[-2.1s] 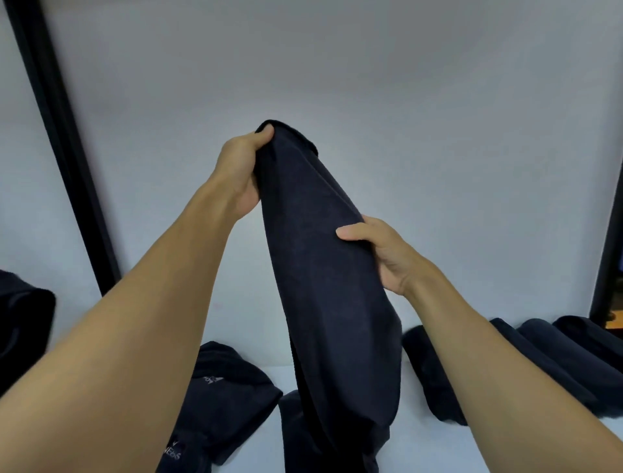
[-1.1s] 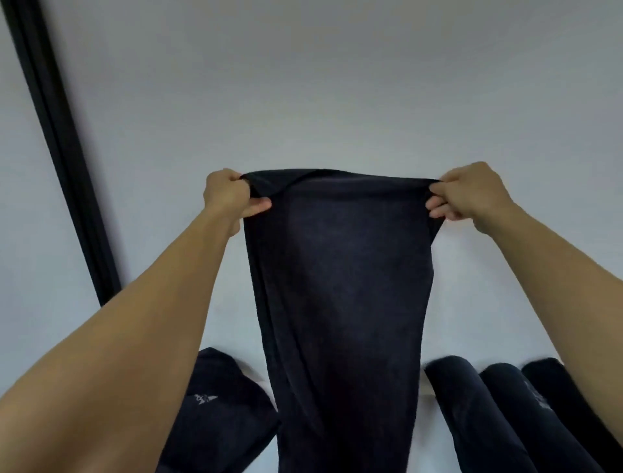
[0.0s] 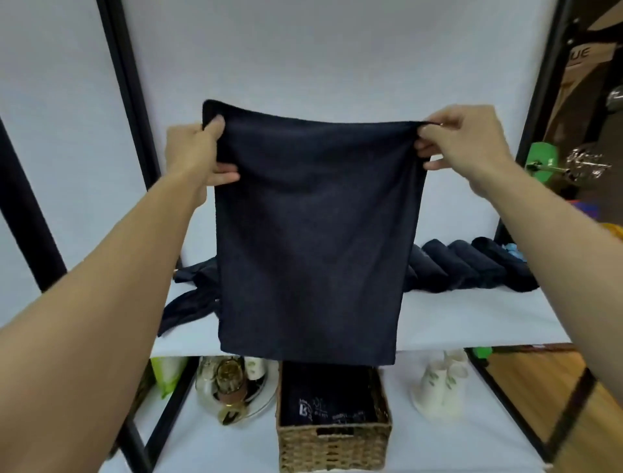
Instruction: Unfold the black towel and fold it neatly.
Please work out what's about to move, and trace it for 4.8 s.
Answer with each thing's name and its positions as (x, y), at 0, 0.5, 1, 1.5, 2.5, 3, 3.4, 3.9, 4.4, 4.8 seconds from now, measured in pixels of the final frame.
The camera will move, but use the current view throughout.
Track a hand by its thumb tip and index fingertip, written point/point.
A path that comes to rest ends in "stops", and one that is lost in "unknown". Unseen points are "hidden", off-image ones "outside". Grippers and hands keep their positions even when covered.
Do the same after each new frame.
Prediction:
dark navy towel with logo: (313, 254) (322, 213) (338, 113) (348, 257) (326, 316) (327, 320) (322, 318) (325, 320) (321, 289) (320, 203)
left hand: (225, 117)/(228, 131) (248, 85)/(253, 86) outside (255, 158)/(248, 187) (279, 258)/(277, 260) (292, 266)/(293, 261) (277, 265)/(274, 263) (288, 269)/(286, 269) (281, 236)/(280, 236) (269, 163)/(270, 160)
right hand: (424, 132)/(418, 130) (394, 84)/(390, 79) outside (442, 165)/(440, 166) (368, 249)/(369, 251) (361, 262)/(364, 261) (347, 264)/(349, 263) (351, 266)/(358, 264) (352, 228)/(355, 228) (374, 157)/(379, 156)

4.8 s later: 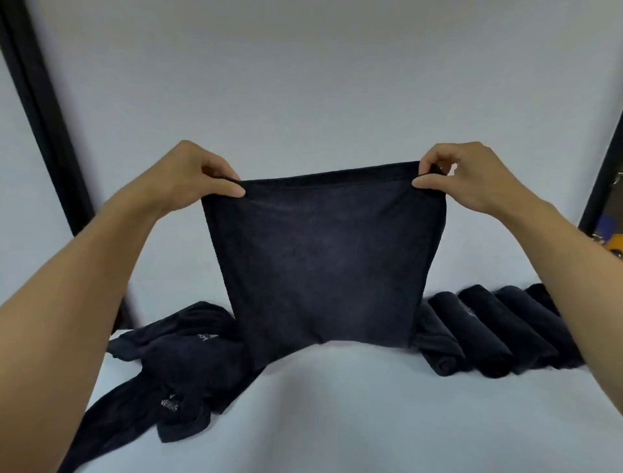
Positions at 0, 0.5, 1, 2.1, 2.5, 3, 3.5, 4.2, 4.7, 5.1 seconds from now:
dark navy towel with logo: (326, 258) (324, 284) (349, 271) (331, 407) (331, 409) (328, 368) (327, 258) (330, 439) (327, 378) (327, 385)
left hand: (243, 194)/(243, 189) (233, 194)/(233, 194) (240, 243)/(239, 240) outside outside/(237, 469) (222, 378)/(224, 371) (230, 184)/(239, 179) outside (244, 332)/(238, 342) (313, 373)/(305, 349)
right hand: (413, 185)/(421, 182) (419, 199)/(422, 195) (443, 231)/(445, 228) (446, 459)/(432, 451) (452, 460)/(444, 448) (443, 362)/(429, 361) (448, 184)/(428, 181) outside (412, 330)/(411, 328) (339, 372)/(337, 349)

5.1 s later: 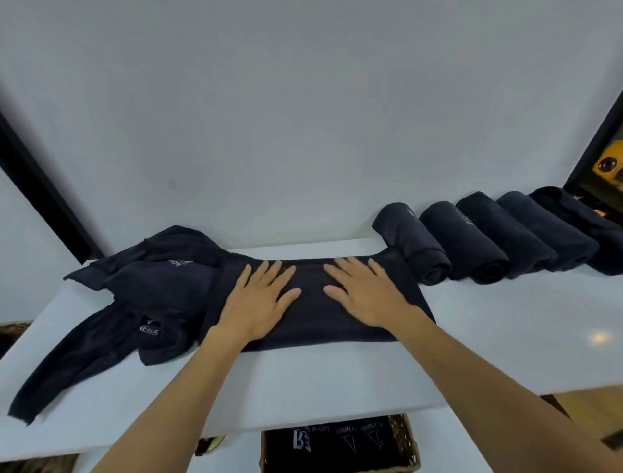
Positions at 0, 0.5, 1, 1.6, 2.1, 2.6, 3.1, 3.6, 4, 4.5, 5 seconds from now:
dark navy towel with logo: (316, 300) (317, 304) (342, 331) (334, 386) (328, 433) (326, 398) (327, 396) (320, 384) (312, 368) (322, 349) (326, 327)
left hand: (301, 290)/(292, 267) (263, 277)/(262, 267) (319, 256)/(299, 243) (363, 461)/(351, 381) (303, 427)/(296, 421) (293, 377)/(294, 380) (305, 401)/(292, 398) (288, 382)/(293, 376) (282, 358)/(285, 360) (281, 330)/(282, 323) (291, 348)/(282, 312)
right hand: (328, 287)/(327, 266) (353, 283)/(367, 271) (387, 333)/(401, 284) (370, 398)/(355, 387) (377, 419)/(368, 396) (381, 372)/(374, 345) (358, 385)/(352, 377) (357, 385)/(351, 370) (358, 352)/(347, 352) (347, 324)/(349, 321) (347, 318)/(342, 307)

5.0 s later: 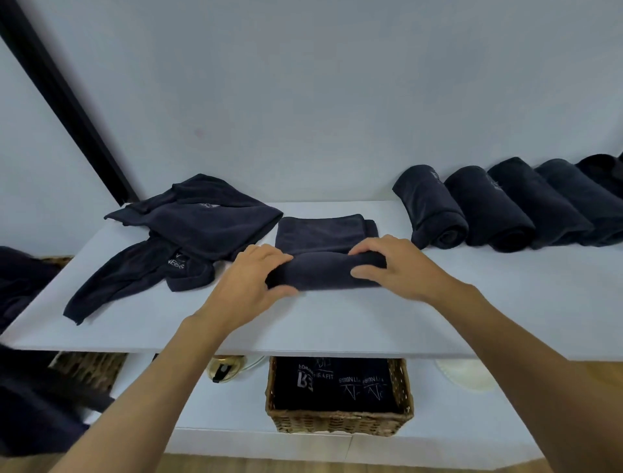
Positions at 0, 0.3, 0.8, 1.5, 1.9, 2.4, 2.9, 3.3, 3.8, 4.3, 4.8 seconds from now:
dark navy towel with logo: (324, 261) (323, 246) (319, 230) (354, 212) (394, 206) (404, 202) (404, 209) stops
dark navy towel with logo: (202, 216) (202, 216) (202, 216) (202, 216) (202, 216) (202, 216) (202, 216) (196, 216) (194, 135) (286, 123) (295, 156)
left hand: (297, 290)/(292, 258) (292, 237)/(295, 241) (304, 236)/(290, 225) (352, 191)/(331, 183) (390, 181)/(370, 172) (396, 197)/(391, 209) (244, 211)/(255, 207) (165, 237)/(177, 216) (153, 61)/(151, 49) outside outside
right hand: (352, 268)/(349, 258) (348, 244)/(348, 235) (345, 213)/(340, 217) (352, 205)/(364, 209) (396, 193)/(395, 175) (404, 192)/(412, 185) (260, 208)/(249, 196) (190, 228)/(194, 228) outside outside outside

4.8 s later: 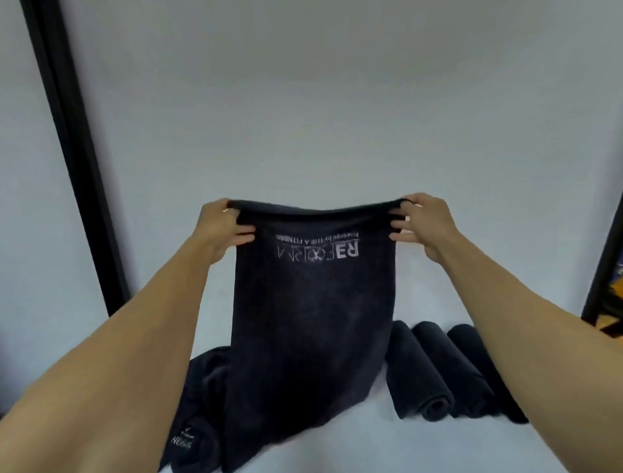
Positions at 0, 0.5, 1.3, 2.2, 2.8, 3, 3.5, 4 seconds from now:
dark navy towel with logo: (310, 322) (308, 202) outside (315, 461) (306, 469) outside outside (304, 469)
left hand: (238, 215)/(249, 210) (129, 10)/outside outside (248, 407)/(246, 397) outside outside outside outside/(208, 458)
right hand: (403, 205)/(396, 202) (530, 31)/(533, 5) outside (376, 410)/(370, 389) outside outside outside outside

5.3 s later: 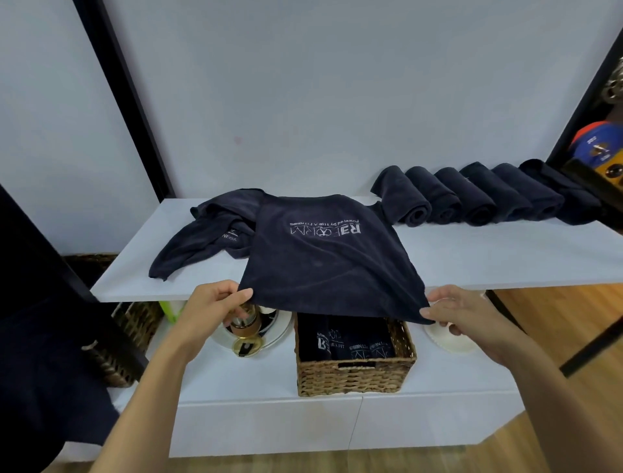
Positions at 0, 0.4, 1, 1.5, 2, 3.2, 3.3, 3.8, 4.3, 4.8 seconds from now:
dark navy towel with logo: (329, 258) (326, 243) (333, 121) (337, 62) (334, 103) (324, 232) (322, 225) (319, 230) (322, 229) (316, 228)
crumpled dark navy towel: (209, 234) (209, 234) (209, 234) (209, 234) (209, 234) (209, 234) (209, 234) (209, 234) (181, 229) (178, 223)
left hand: (253, 292)/(245, 309) (234, 266)/(233, 282) (230, 10)/(225, 12) outside (252, 1)/outside (238, 210)/(236, 209) (248, 189)/(246, 189) (255, 191)/(260, 191) (231, 201)/(235, 201) (262, 221)/(263, 208)
right hand: (420, 315)/(424, 304) (445, 256)/(445, 271) (445, 10)/outside outside outside (418, 205)/(416, 205) (407, 188)/(405, 189) (334, 206)/(335, 198) (305, 222)/(305, 212) (326, 228)/(340, 222)

